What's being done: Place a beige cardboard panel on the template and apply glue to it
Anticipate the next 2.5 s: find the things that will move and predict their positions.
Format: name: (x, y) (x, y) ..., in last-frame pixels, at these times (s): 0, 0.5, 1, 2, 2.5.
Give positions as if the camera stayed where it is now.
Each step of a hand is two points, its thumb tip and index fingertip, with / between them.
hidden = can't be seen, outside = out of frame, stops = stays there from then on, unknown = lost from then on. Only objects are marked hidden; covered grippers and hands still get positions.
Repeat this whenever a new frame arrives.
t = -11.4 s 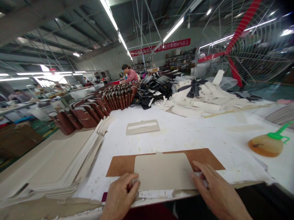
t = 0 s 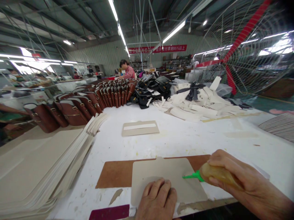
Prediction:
glue bottle with green nozzle: (218, 175) (220, 170) (200, 172) (164, 175) (168, 172)
left hand: (190, 219)/(174, 190) (179, 205)/(173, 190) (139, 205)/(143, 200) stops
right hand: (206, 177)/(208, 176) (211, 173)/(212, 167) unknown

